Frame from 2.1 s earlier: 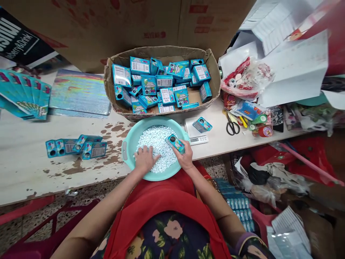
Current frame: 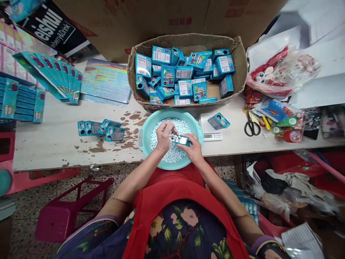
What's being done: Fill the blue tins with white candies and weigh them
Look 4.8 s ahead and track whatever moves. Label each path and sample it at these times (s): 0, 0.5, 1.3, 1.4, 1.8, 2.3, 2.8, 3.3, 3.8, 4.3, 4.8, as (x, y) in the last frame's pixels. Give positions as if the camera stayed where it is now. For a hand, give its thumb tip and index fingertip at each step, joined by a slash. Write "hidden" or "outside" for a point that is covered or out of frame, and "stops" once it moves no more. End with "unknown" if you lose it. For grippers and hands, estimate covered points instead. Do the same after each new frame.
blue candy tin: (182, 141) (182, 142) (190, 135) (188, 135) (177, 143) (176, 143) (177, 144) (180, 141) (182, 142) (178, 144) (180, 141)
left hand: (171, 123)/(173, 130) (178, 126)/(178, 132) (178, 156)/(177, 153) (173, 151)/(172, 149) (164, 126)/(165, 129) (162, 122)/(163, 128) (165, 122)/(167, 131) (170, 121)/(172, 133) (160, 118)/(164, 130) (163, 123)/(167, 134) (177, 130)/(174, 135)
right hand: (176, 144)/(180, 136) (177, 144)/(181, 136) (188, 139)/(193, 131) (186, 139)/(191, 132) (173, 145)/(175, 138) (172, 145)/(175, 138) (173, 146)/(175, 137) (175, 143)/(178, 136) (181, 146)/(184, 138) (176, 146)/(177, 138) (178, 144)/(180, 136)

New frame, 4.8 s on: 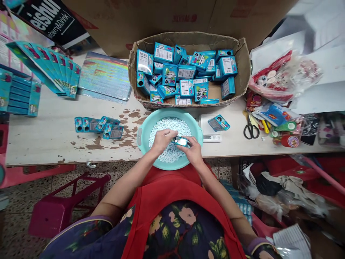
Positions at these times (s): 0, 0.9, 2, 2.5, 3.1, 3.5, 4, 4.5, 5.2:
blue candy tin: (181, 142) (237, 147) (238, 142) stops
blue candy tin: (218, 123) (218, 123) (192, 137) (206, 135) (217, 123) (217, 123) (217, 123) (192, 130) (185, 131)
left hand: (177, 131)/(174, 136) (178, 139)/(176, 140) (174, 120)/(180, 125) (178, 127)/(179, 131) (172, 131)/(172, 135) (176, 133)/(174, 134) (176, 138)/(176, 137) (171, 116)/(182, 122) (169, 127)/(172, 125)
right hand: (178, 145)/(181, 137) (240, 149)/(248, 149) (190, 139)/(193, 132) (206, 139)/(213, 132) (221, 130)/(230, 125) (224, 144)/(225, 143) (218, 132)/(228, 127) (195, 134)/(196, 128) (186, 135)/(190, 128)

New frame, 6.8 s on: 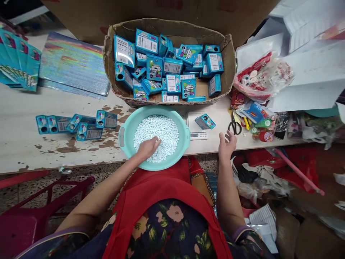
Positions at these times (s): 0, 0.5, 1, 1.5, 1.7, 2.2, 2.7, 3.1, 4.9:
blue candy tin: (205, 122) (205, 123) (167, 139) (197, 132) (206, 123) (203, 123) (203, 123) (195, 127) (99, 138)
left hand: (161, 143)/(158, 144) (156, 127)/(152, 134) (152, 116)/(153, 131) (157, 136)/(156, 131) (155, 137)/(155, 133) (158, 137)/(158, 137) (158, 140)/(159, 140) (152, 127)/(159, 129) (108, 146)/(99, 140)
right hand: (222, 133)/(227, 131) (203, 123)/(210, 120) (162, 142)/(165, 134) (193, 134)/(201, 127) (203, 124)/(210, 120) (226, 134)/(223, 131) (212, 128)/(220, 122) (189, 131)/(196, 123) unknown

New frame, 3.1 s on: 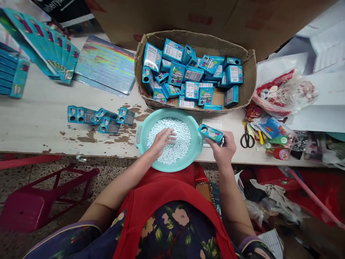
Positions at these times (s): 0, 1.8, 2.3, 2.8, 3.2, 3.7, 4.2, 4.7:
blue candy tin: (211, 134) (116, 132) stops
blue candy tin: (192, 91) hidden (187, 150) (190, 147) (181, 148) (177, 149) (177, 147) (177, 145)
left hand: (171, 128)/(175, 132) (126, 141)/(120, 135) (173, 140)/(171, 133) (175, 160)/(174, 157) (169, 134)/(170, 138) (173, 129)/(172, 133) (175, 131)/(172, 131) (171, 126)/(171, 128)

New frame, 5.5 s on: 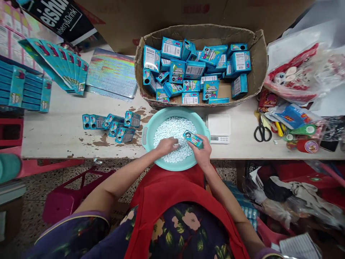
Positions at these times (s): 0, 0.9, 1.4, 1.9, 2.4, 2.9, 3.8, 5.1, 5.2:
blue candy tin: (193, 140) (181, 143) (180, 141) (179, 141) (179, 140) (181, 139) (233, 129) (226, 123) (226, 123)
blue candy tin: (173, 89) (173, 89) (173, 89) (173, 89) (173, 89) (173, 89) (173, 89) (189, 141) (189, 143)
left hand: (180, 146)/(176, 146) (173, 123)/(172, 128) (171, 123)/(171, 128) (167, 122)/(169, 129) (170, 125)/(173, 130) (167, 124)/(170, 127) (167, 116)/(168, 113) (185, 148)/(186, 136) (185, 150)/(186, 138)
right hand: (190, 143)/(196, 136) (176, 145)/(179, 139) (174, 144)/(179, 137) (175, 145)/(180, 137) (175, 145)/(180, 137) (178, 143)/(183, 135) (227, 132)/(238, 127) (193, 150)/(196, 137) (190, 150)/(194, 141)

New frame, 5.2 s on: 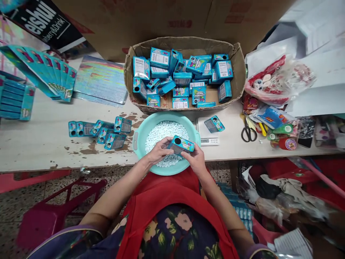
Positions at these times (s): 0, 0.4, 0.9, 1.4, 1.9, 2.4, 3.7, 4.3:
blue candy tin: (181, 146) (188, 146) (187, 144) (172, 151) (172, 149) (172, 147) (187, 142) (169, 149)
left hand: (175, 152)/(177, 141) (166, 143)/(161, 136) (174, 148)/(172, 148) (163, 132)/(161, 134) (165, 131)/(164, 136) (167, 130)/(166, 135) (172, 157)/(169, 155) (158, 127)/(158, 129)
right hand: (181, 152)/(185, 143) (184, 147)/(192, 141) (183, 146)/(191, 140) (168, 153)/(172, 147) (168, 152)/(171, 145) (167, 151)/(172, 144) (183, 145)/(189, 138) (166, 150)/(170, 143)

